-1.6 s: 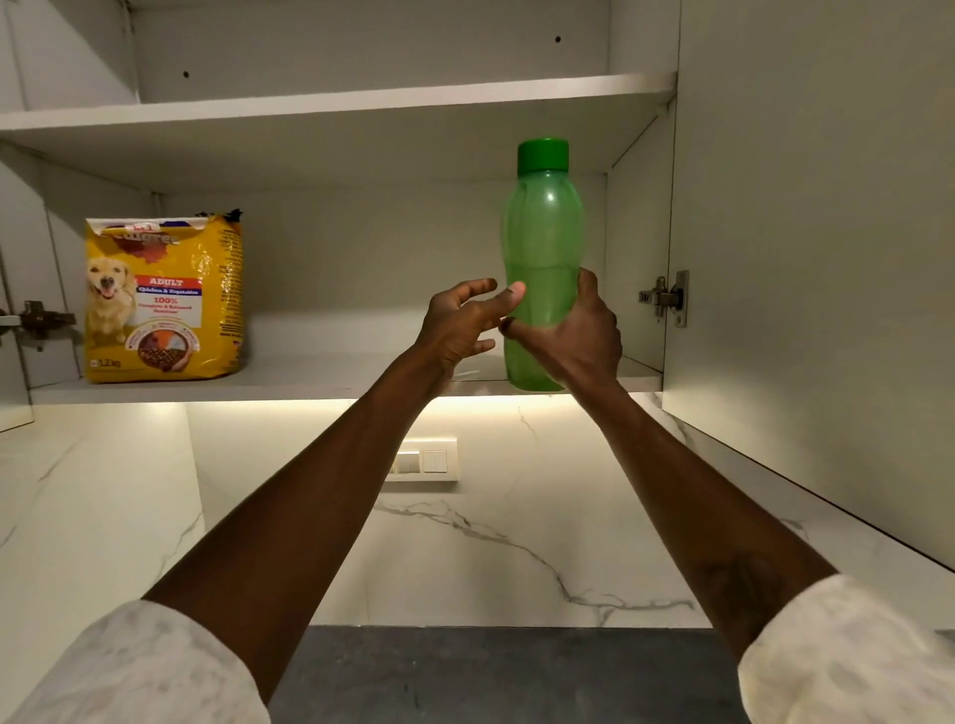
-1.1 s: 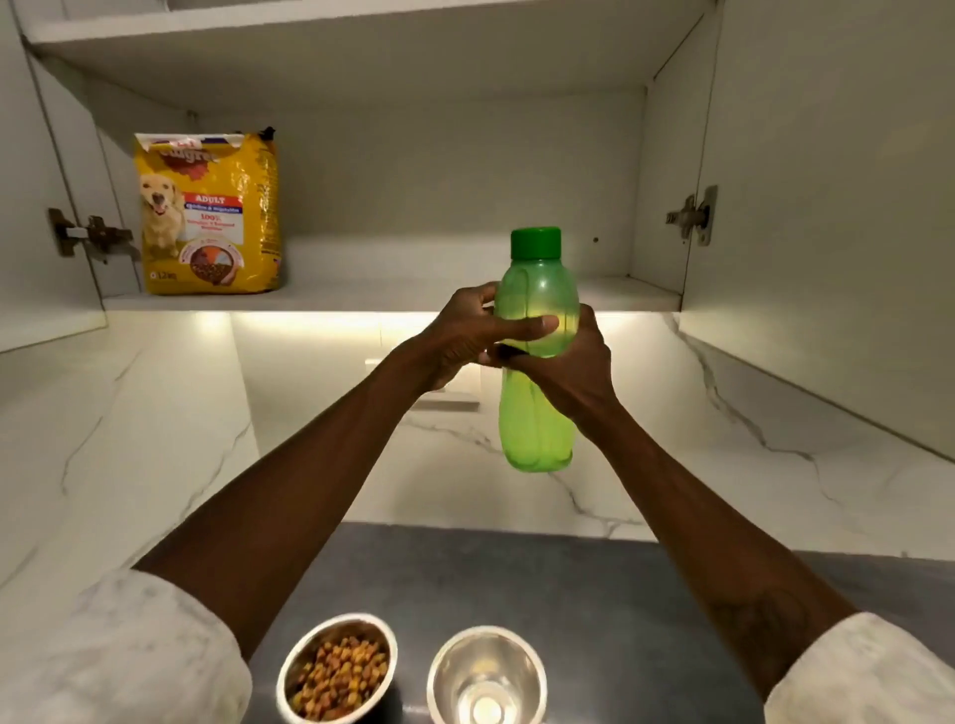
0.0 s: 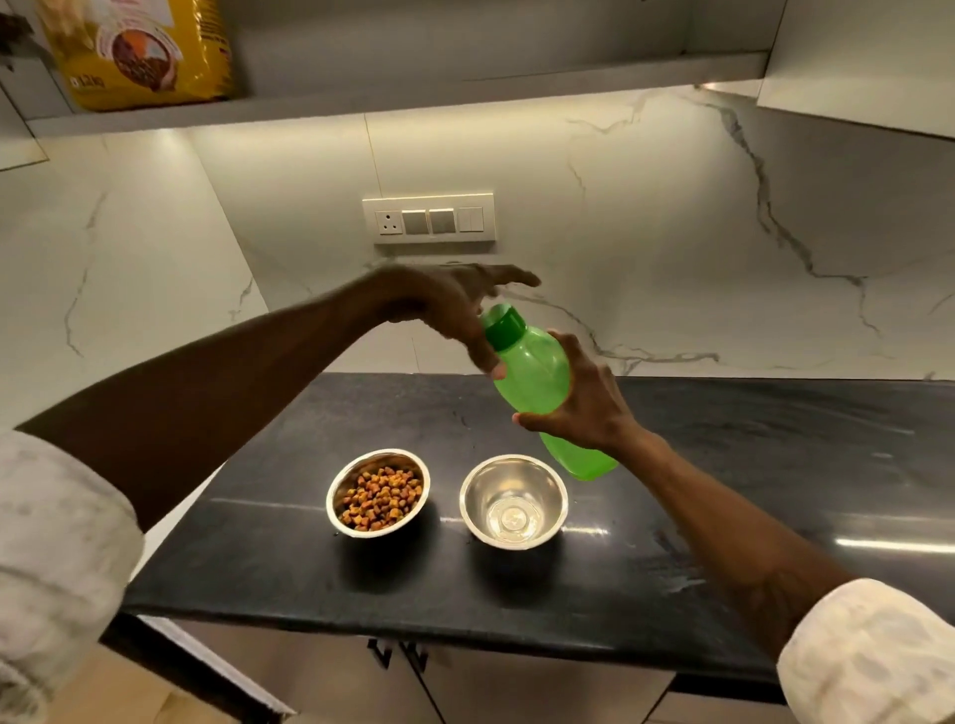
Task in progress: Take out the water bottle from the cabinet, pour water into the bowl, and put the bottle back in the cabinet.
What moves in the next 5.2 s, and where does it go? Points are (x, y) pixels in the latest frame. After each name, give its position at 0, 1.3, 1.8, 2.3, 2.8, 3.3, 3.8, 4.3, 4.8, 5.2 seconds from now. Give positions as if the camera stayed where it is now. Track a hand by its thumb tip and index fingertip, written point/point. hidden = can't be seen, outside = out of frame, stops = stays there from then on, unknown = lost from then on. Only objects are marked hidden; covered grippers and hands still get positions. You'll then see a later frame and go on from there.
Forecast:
green plastic water bottle: (549, 397) (577, 476) (594, 493) (619, 506) (622, 504) (629, 504) (633, 502) (635, 500) (631, 495) (634, 493)
green bottle cap: (503, 324) (508, 432) (473, 451) (474, 466) stops
left hand: (501, 362)/(523, 305) (519, 404)/(497, 450) (492, 433)/(466, 461) (495, 467)/(481, 464) stops
right hand: (515, 419)/(547, 338) (553, 504)/(561, 423) (584, 524)/(581, 446) (600, 530)/(585, 455) (603, 529)/(583, 452) (610, 525)/(588, 451) (611, 527)/(591, 449) (612, 526)/(591, 446) (615, 519)/(590, 440) (618, 516)/(590, 440)

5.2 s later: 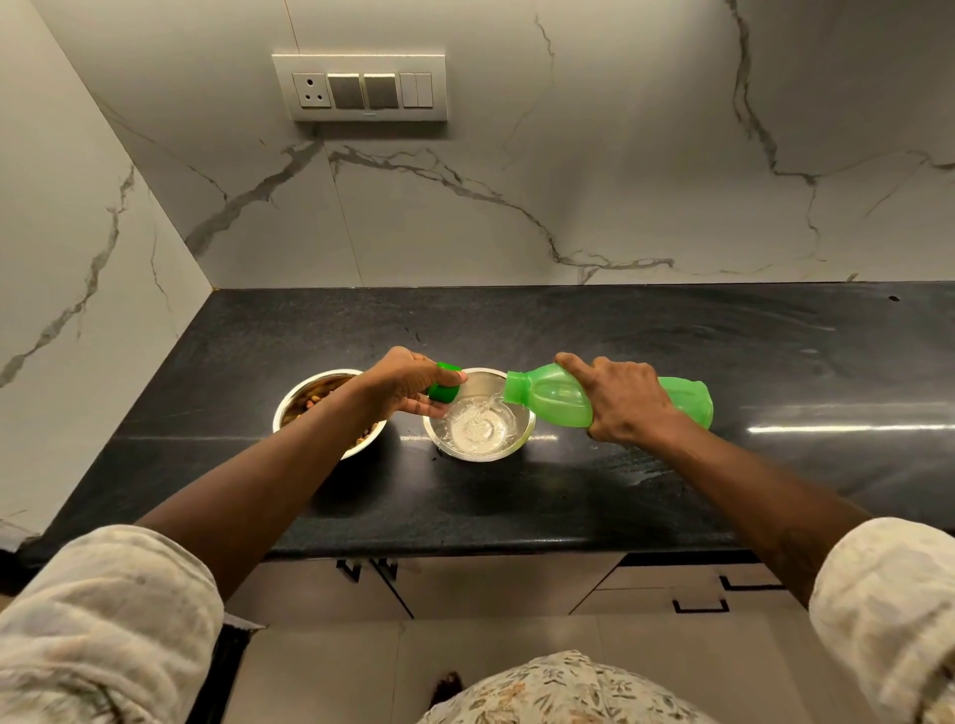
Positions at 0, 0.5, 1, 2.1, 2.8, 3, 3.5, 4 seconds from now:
green plastic water bottle: (606, 397) (609, 395) (614, 392) (616, 381) (597, 379) (564, 378) (524, 306) (519, 266)
green bottle cap: (443, 382) (447, 381) (449, 380) (452, 376) (447, 370) (457, 348) (462, 224) (451, 159)
left hand: (467, 382)/(447, 381) (471, 381)/(451, 379) (473, 380)/(452, 378) (474, 374)/(454, 372) (468, 356)/(451, 367) (475, 337)/(466, 340) (481, 230)/(468, 209) (475, 104)/(450, 129)
right hand: (589, 420)/(563, 347) (591, 419)/(565, 344) (597, 415)/(567, 341) (600, 404)/(566, 331) (577, 411)/(560, 329) (541, 405)/(547, 318) (489, 339)/(512, 237) (470, 288)/(505, 176)

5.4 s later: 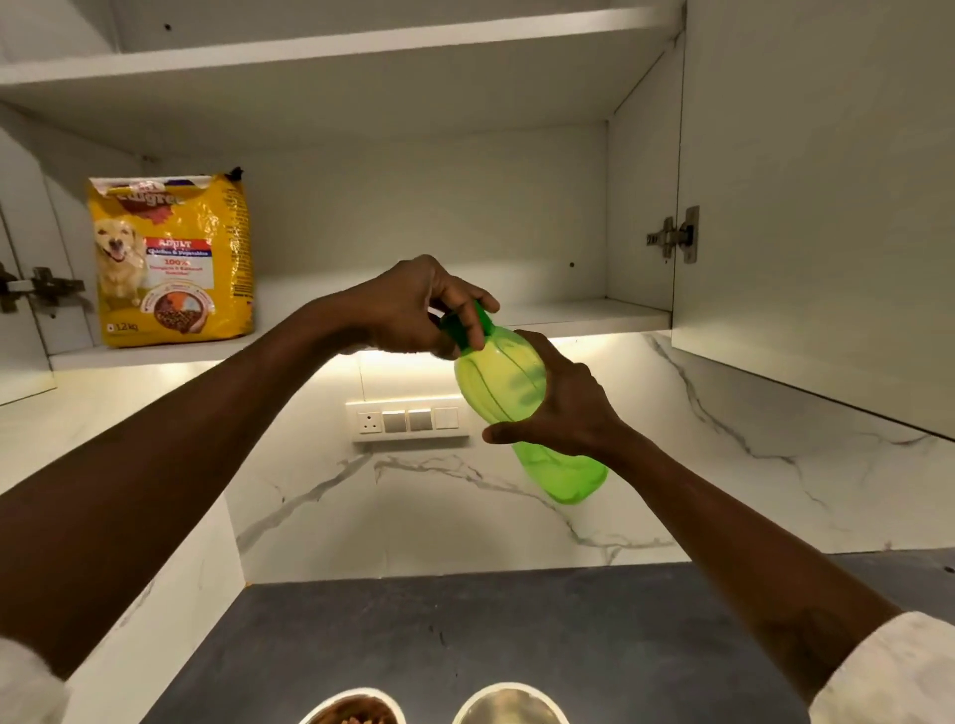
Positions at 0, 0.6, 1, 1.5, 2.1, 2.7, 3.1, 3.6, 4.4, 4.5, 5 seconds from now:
green plastic water bottle: (527, 413) (531, 331) (534, 300) (542, 210) (555, 221) (579, 221) (589, 198) stops
green bottle cap: (466, 325) (464, 245) (485, 199) (500, 86) (528, 114) (576, 122) stops
left hand: (468, 346)/(486, 326) (451, 273)/(490, 233) (459, 189)/(504, 176) (559, 72)/(480, 113) (561, 109)/(520, 137) (576, 231)/(535, 193) (571, 249)/(533, 209) (643, 337)/(627, 192) unknown
right hand: (484, 429)/(516, 330) (488, 354)/(513, 251) (492, 318)/(511, 226) (494, 218)/(545, 134) (513, 222)/(563, 156) (549, 246)/(609, 183) (554, 253)/(622, 183) (624, 275)/(712, 174) outside outside (774, 311)/outside

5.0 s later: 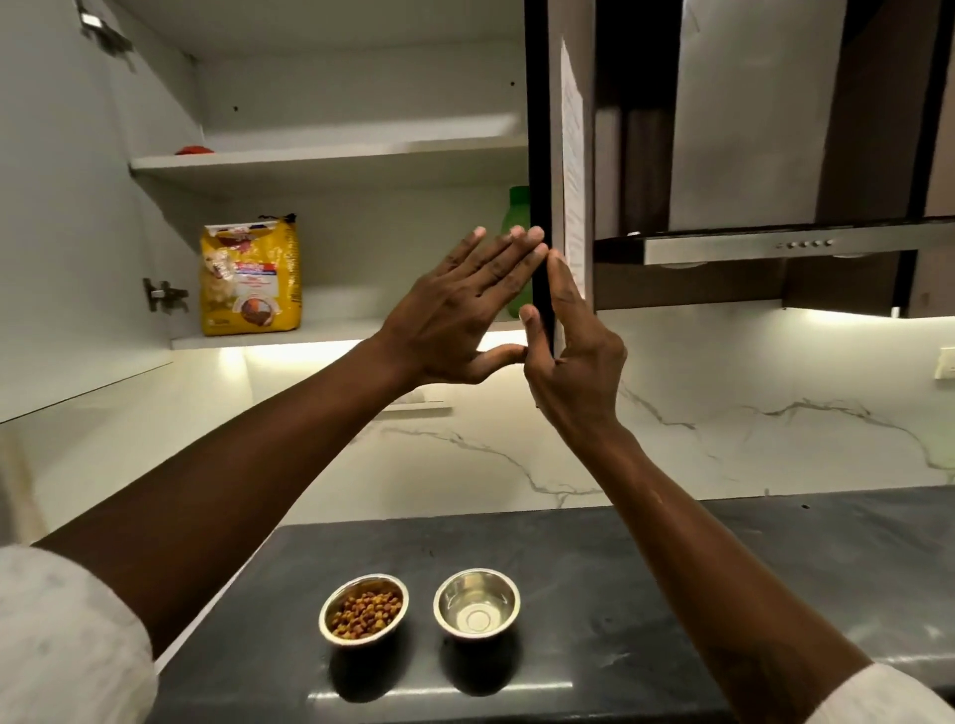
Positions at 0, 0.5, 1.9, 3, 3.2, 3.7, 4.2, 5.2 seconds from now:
cabinet door with task sheet: (561, 157) (473, 199) (458, 218) (376, 222) stops
cabinet door labeled WS 19: (67, 209) (67, 209) (67, 209) (67, 209) outside outside (192, 208) (243, 231)
left hand: (522, 336)/(522, 246) (384, 336)/(372, 263) (376, 327)/(369, 276) (30, 348)/outside outside (121, 348)/(41, 299) (307, 335)/(285, 288) (359, 337)/(349, 287)
right hand: (519, 311)/(556, 253) (379, 325)/(396, 272) (383, 321)/(379, 284) (83, 354)/(108, 299) (59, 356)/(80, 298) (130, 338)/(150, 285) (286, 321)/(300, 273) (363, 313)/(366, 278)

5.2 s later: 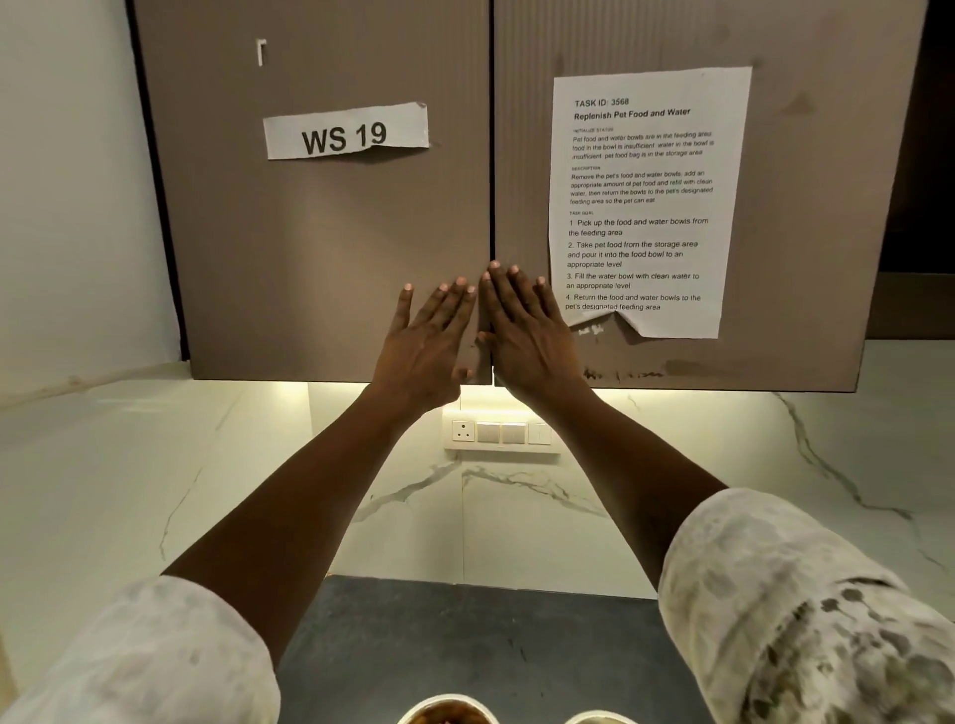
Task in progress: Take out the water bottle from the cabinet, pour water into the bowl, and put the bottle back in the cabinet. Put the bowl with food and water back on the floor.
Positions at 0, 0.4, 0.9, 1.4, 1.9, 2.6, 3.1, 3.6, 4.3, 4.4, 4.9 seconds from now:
steel bowl of kibble: (448, 714) (448, 714) (448, 714) (448, 714) outside outside outside outside hidden hidden hidden
steel water bowl: (600, 718) (600, 718) (600, 718) (600, 718) outside outside outside outside outside outside outside
cabinet door labeled WS 19: (325, 191) (323, 199) (335, 306) (335, 306) hidden hidden hidden hidden hidden hidden hidden
left hand: (472, 363)/(465, 288) (469, 370)/(462, 295) (457, 535)/(446, 453) outside/(397, 697) outside outside outside unknown
right hand: (484, 329)/(493, 277) (484, 336)/(499, 284) (517, 500)/(525, 440) (588, 711)/(586, 663) outside outside outside outside outside outside outside

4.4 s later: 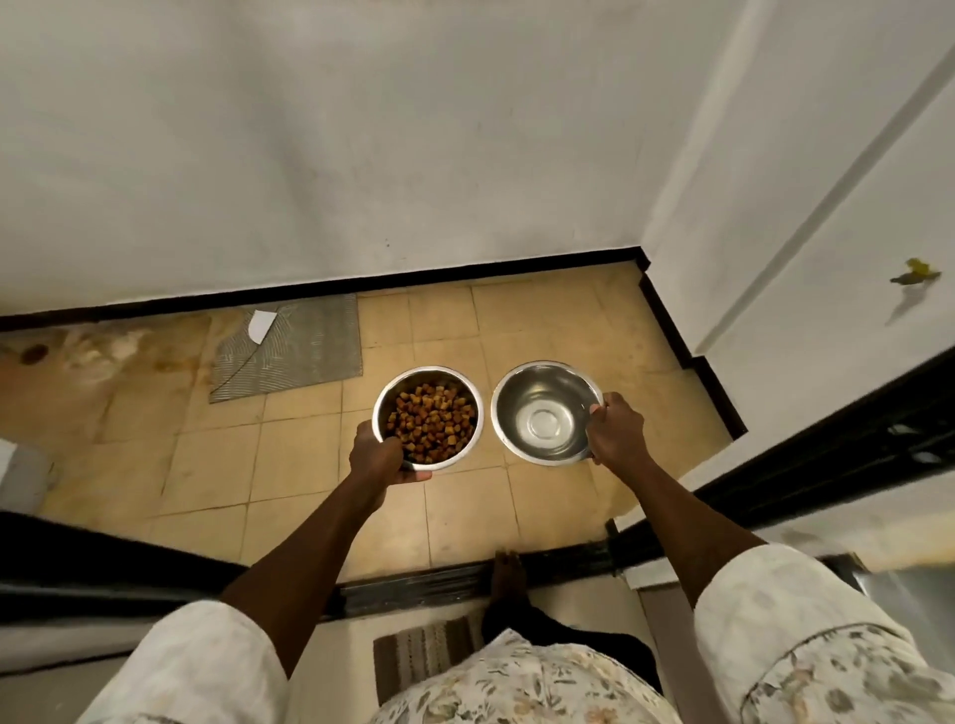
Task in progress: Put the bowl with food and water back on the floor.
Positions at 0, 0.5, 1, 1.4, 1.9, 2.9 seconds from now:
steel bowl of kibble: (428, 418) (410, 315) (394, 277) (407, 311) (420, 351) (423, 354)
steel water bowl: (548, 413) (498, 304) (464, 265) (460, 295) (463, 342) (461, 342)
left hand: (399, 448)/(395, 421) (394, 342)/(381, 328) (385, 294)/(371, 284) (401, 326)/(388, 316) (417, 365)/(406, 359) (424, 367)/(417, 370)
right hand: (597, 402)/(596, 408) (536, 297)/(538, 305) (491, 265)/(494, 271) (472, 298)/(483, 299) (473, 346)/(482, 347) (470, 348)/(478, 353)

